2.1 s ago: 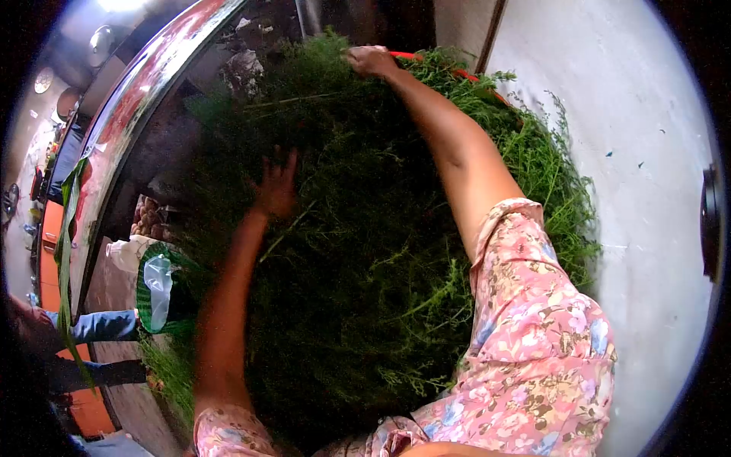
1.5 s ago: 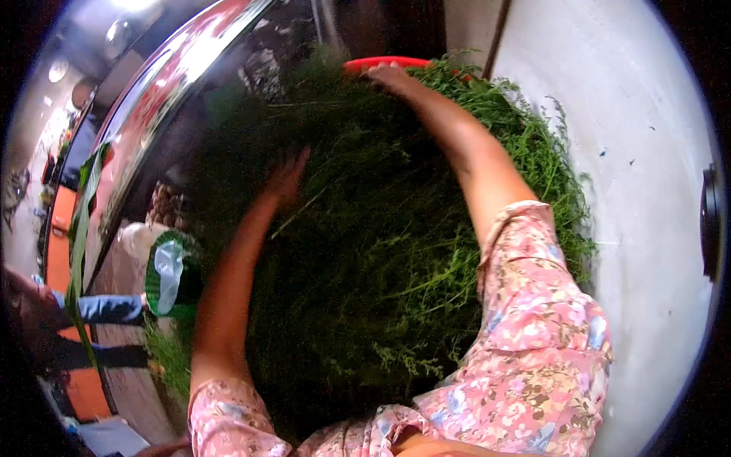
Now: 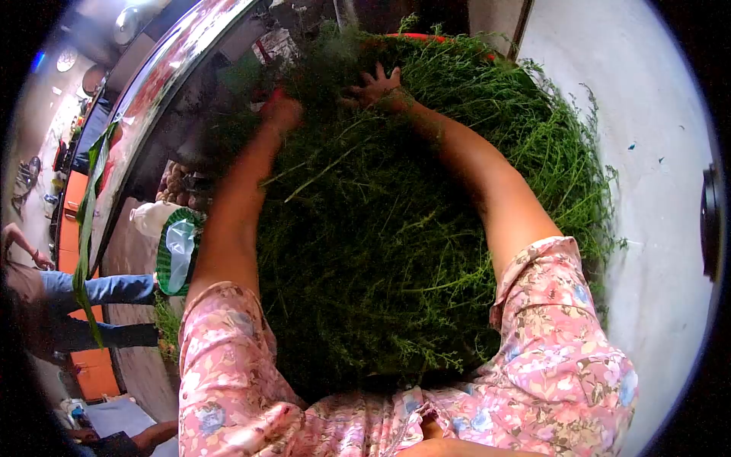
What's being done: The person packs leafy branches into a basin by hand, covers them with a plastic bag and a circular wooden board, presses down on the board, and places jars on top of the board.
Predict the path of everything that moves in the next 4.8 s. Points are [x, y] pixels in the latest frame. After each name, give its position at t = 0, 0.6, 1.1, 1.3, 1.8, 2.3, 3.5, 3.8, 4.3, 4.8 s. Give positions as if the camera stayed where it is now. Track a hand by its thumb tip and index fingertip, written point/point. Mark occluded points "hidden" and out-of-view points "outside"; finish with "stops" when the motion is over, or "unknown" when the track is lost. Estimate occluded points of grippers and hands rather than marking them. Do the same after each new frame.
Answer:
left hand: [291, 110]/[293, 100] [355, 75]/[348, 54] [336, 88]/[338, 70] [245, 119]/[242, 101] [248, 172]/[254, 152] [253, 138]/[254, 121] [305, 313]/[313, 299] [338, 305]/[330, 282] [358, 241]/[355, 223] [319, 273]/[314, 238]
right hand: [358, 112]/[343, 85] [352, 114]/[349, 85] [345, 108]/[348, 82] [351, 102]/[344, 86] [348, 108]/[344, 85] [350, 109]/[347, 83] [340, 232]/[315, 180] [343, 253]/[315, 199] [351, 269]/[323, 224] [356, 245]/[331, 220]

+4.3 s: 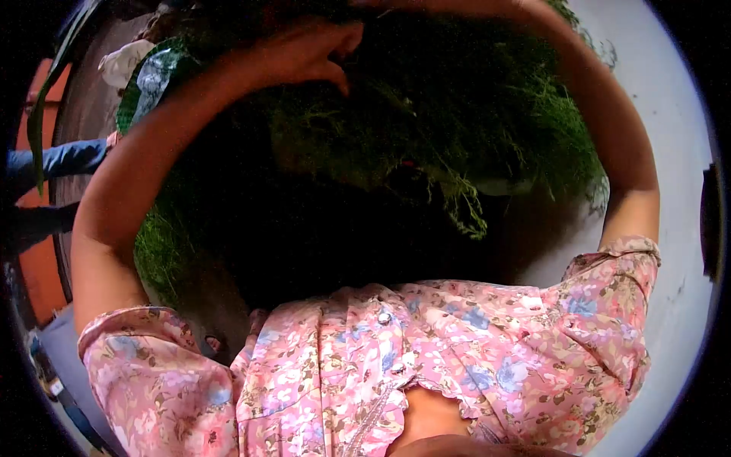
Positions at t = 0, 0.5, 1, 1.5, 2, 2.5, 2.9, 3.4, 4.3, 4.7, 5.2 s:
left hand: [343, 80]/[346, 58] [272, 110]/[284, 56] [254, 110]/[288, 67] [266, 107]/[295, 51] [260, 109]/[297, 63] [269, 79]/[316, 57] [254, 64]/[295, 44] [267, 48]/[309, 14] [292, 42]/[315, 13] [318, 22]/outside [316, 13]/outside
right hand: [347, 88]/[316, 23] [337, 86]/[311, 48] [331, 105]/[306, 64] [343, 83]/[322, 53] [346, 88]/[321, 62] [363, 90]/[345, 72] [361, 74]/[324, 54] [303, 71]/[286, 59] [408, 13]/outside outside outside

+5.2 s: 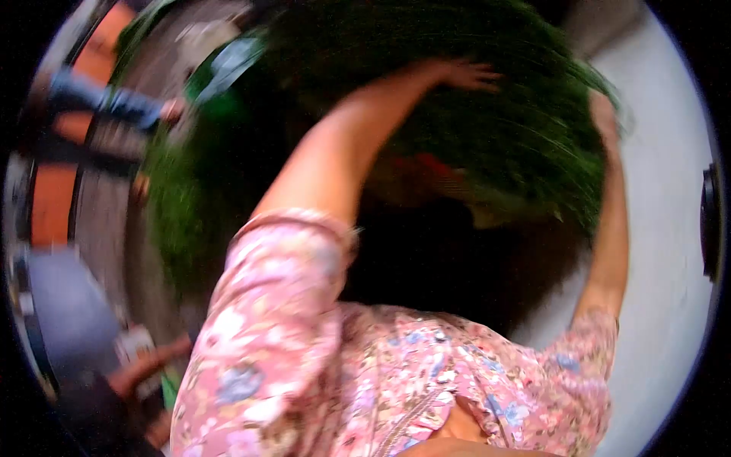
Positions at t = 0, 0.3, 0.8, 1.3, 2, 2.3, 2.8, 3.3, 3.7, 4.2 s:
bunch of leafy green branches: [194, 211] [194, 211] [194, 211] [151, 169] [151, 127] [168, 74] hidden [588, 216] [545, 180] [597, 252]
left hand: [478, 94]/[499, 87] [544, 60]/[543, 40] [267, 147]/[240, 159] [202, 173]/[204, 173] [212, 154]/[205, 154] [198, 171]/[193, 173] [163, 169]/[153, 165] [433, 141]/[433, 110] [492, 245]/[494, 218] [476, 282]/[531, 222]
right hand: [589, 91]/[588, 90] [619, 82]/[614, 58] [330, 136]/[319, 113] [217, 166]/[233, 131] [198, 141]/[202, 118] [165, 19]/[174, 10] [616, 155]/[605, 123] [580, 237]/[582, 201] [557, 260]/[565, 215] [594, 296]/[613, 259]

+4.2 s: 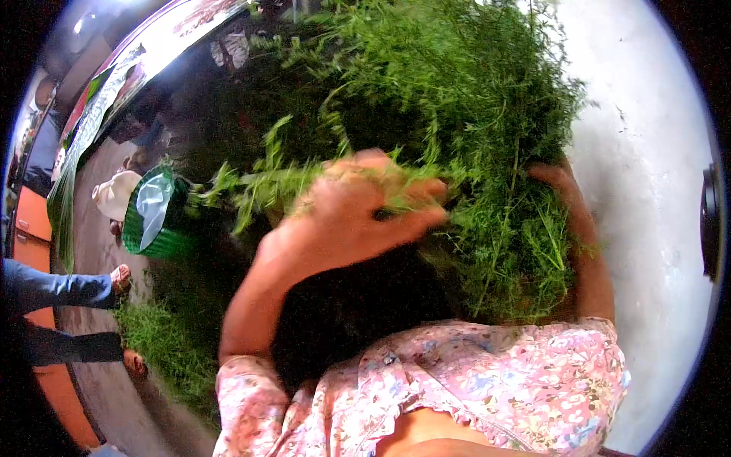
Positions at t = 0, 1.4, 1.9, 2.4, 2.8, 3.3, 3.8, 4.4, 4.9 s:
translucent plastic bag: [153, 203] [153, 203] [153, 203] [153, 203] [153, 203] [153, 203] [158, 199] [144, 210] [343, 37]
bunch of leafy green branches: [491, 154] [390, 96] [371, 128] [365, 130] [386, 115] [358, 133] [387, 168] stops
left hand: [422, 236]/[427, 176] [302, 73]/[296, 46] [328, 142]/[330, 114] [208, 167]/[201, 175] [354, 119]/[338, 87] [353, 106]/[347, 96] [165, 216]/[157, 214] [128, 232]/[131, 217] [205, 21]/[208, 31]
right hand: [522, 180]/[517, 148] [375, 87]/[350, 86] [341, 115]/[327, 96] [350, 121]/[331, 111] [355, 122]/[342, 112] [379, 120]/[366, 104] [366, 109]/[358, 93] [376, 117]/[361, 99] [290, 110]/[276, 74]

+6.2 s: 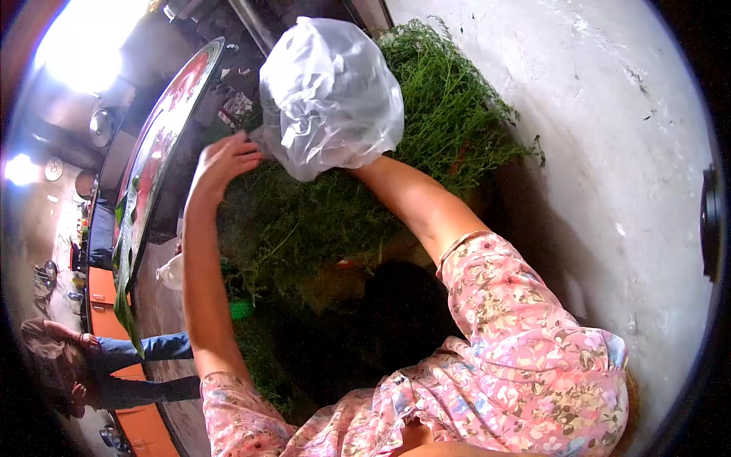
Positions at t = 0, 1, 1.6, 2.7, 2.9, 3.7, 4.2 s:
translucent plastic bag: [331, 97] [332, 69] [277, 120] [312, 125] [318, 127] [327, 105] [319, 101]
left hand: [242, 133]/[246, 140] [264, 42]/[270, 39] [237, 161]/[236, 152] [314, 169]/[293, 139] [313, 167]/[296, 144] [296, 169]/[306, 144] [281, 158]/[284, 136]
right hand: [298, 137]/[296, 115] [302, 162]/[295, 146] [306, 158]/[305, 153] [325, 122]/[325, 99] [329, 125]/[326, 106] [362, 46]/[356, 35] unknown

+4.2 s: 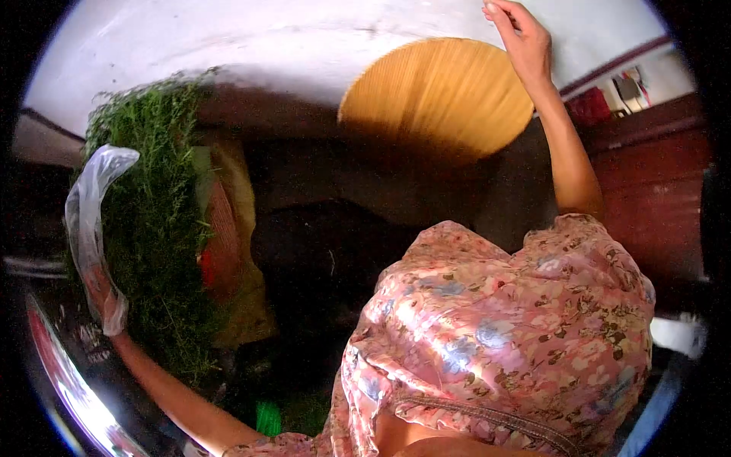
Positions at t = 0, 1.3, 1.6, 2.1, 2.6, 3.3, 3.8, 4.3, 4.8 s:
translucent plastic bag: [89, 223] [127, 312] [126, 354] hidden hidden hidden hidden hidden hidden
round wooden board: [437, 101] [246, 122] [153, 197] [140, 252] [151, 247] [139, 252] [128, 245] [120, 240] [116, 240]
left hand: [111, 285]/[97, 269] [129, 352]/[120, 343] [179, 407]/[171, 396] [179, 406]/[173, 401] [112, 294]/[102, 283] [142, 289]/[128, 295] [137, 286]/[122, 289] [134, 269]/[123, 286] [128, 265]/[120, 285]
right hand: [497, 13]/[491, 2] outside [161, 39]/[173, 36] [157, 161]/[165, 155] [101, 196]/[94, 184] [132, 224]/[120, 209] [131, 222]/[120, 209] [131, 219]/[122, 206] [126, 219]/[117, 206]

